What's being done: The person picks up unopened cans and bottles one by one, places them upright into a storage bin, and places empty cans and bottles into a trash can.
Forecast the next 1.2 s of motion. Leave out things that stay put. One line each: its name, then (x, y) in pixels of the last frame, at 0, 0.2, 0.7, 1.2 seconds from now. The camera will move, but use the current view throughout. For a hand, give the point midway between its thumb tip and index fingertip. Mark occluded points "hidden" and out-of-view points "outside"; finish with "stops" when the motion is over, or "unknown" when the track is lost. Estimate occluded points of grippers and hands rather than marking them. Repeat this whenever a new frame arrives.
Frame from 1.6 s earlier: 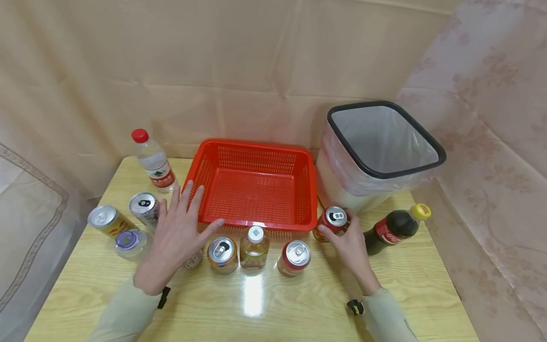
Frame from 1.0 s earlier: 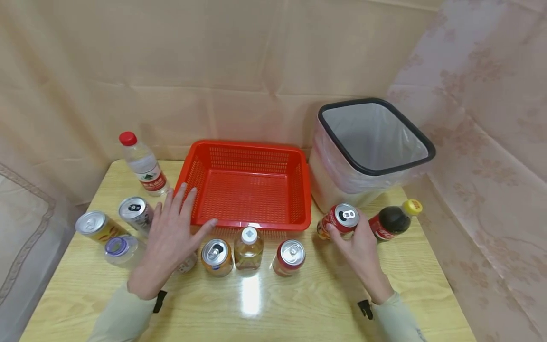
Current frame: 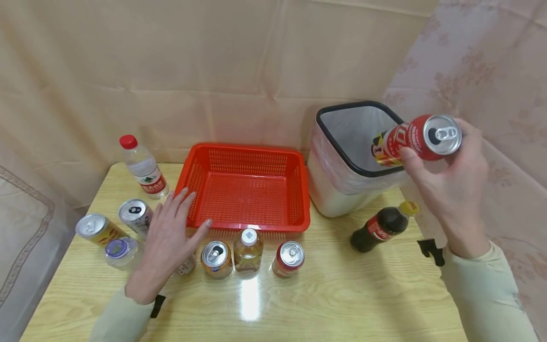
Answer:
tall red Coca-Cola can: (416, 140) (408, 127) (384, 138) (379, 144)
right hand: (420, 133) (413, 121) (386, 133) (382, 137)

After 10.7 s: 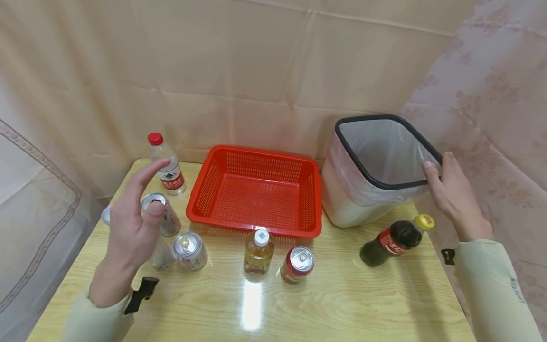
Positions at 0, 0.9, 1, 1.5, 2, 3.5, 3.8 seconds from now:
clear plastic bottle with purple neck ring: (160, 255) (160, 255) (160, 255) (149, 246) (147, 242) (141, 222) (167, 212)
left hand: (167, 179) (124, 226) (127, 228) (145, 227) (150, 227) (152, 204) (176, 198)

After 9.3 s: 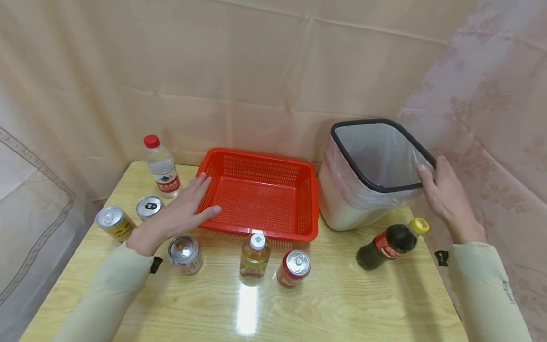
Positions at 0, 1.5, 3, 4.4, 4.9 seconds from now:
left hand: (216, 193) (210, 203) (211, 203) unknown
right hand: (432, 162) (462, 158) (437, 216) (392, 231) (391, 232)

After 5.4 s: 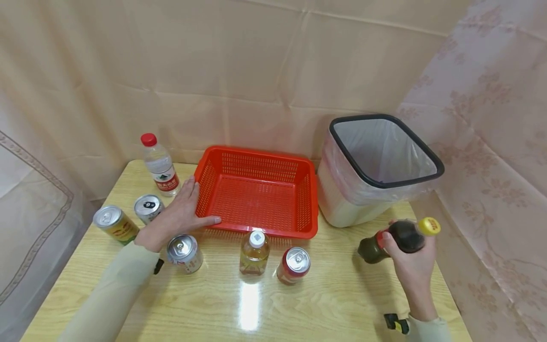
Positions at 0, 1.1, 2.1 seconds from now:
Coca-Cola bottle with yellow cap: (396, 240) (367, 206) (312, 159)
right hand: (393, 227) (360, 195) (309, 141)

